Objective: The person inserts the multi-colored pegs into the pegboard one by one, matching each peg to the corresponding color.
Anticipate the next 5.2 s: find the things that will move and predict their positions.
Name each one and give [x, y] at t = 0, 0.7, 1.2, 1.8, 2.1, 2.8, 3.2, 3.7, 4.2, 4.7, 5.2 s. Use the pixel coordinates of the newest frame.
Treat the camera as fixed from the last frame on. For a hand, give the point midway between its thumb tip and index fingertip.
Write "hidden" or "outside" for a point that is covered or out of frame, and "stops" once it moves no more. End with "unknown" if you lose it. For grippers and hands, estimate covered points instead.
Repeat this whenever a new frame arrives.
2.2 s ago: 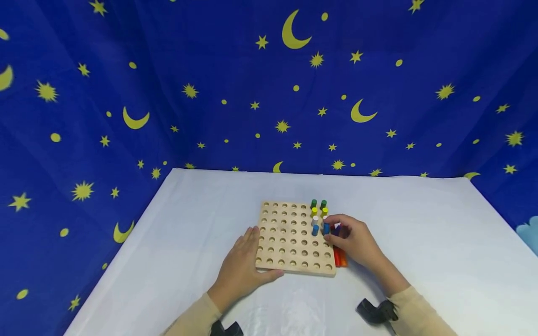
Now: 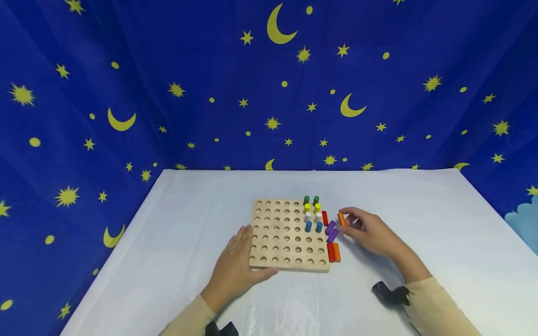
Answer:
orange peg: [341, 219] [313, 232] [309, 233] stops
orange peg: [336, 252] [336, 252] [336, 252] [336, 252] [336, 252] [336, 248] [329, 228] [321, 230] stops
right hand: [337, 223] [309, 237] [306, 236] [305, 235] [323, 231] [333, 252] [326, 233] [318, 234] [317, 234] [329, 250] [326, 252]

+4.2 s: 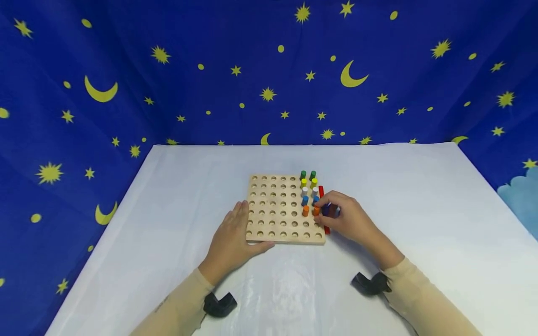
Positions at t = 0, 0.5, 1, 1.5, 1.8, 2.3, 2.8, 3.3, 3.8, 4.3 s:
red peg: [327, 230] [327, 230] [323, 224] [323, 217] [311, 217] [304, 217] stops
right hand: [314, 211] [325, 227] [323, 229] [322, 223] [311, 221] [302, 220] [302, 224] [317, 197] [318, 188] [317, 191]

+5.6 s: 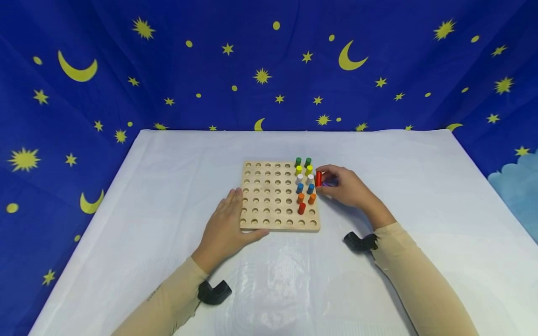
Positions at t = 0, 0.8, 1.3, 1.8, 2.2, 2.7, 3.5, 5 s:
red peg: [319, 178] [317, 207] [313, 206] stops
purple peg: [363, 241] [363, 241] [363, 241] [363, 241] [363, 241] [363, 241] [355, 228] [324, 212]
right hand: [316, 180] [313, 210] [310, 209] [311, 212] [320, 213] [357, 235] [348, 232] [319, 215]

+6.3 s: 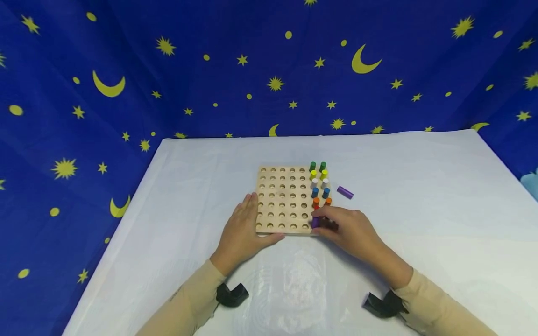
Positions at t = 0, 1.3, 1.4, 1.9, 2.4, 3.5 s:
purple peg: [345, 192] [345, 192] [345, 192] [345, 200] [330, 224] [330, 227]
right hand: [311, 226] [329, 199] [337, 190] [340, 201] [327, 230] [316, 208]

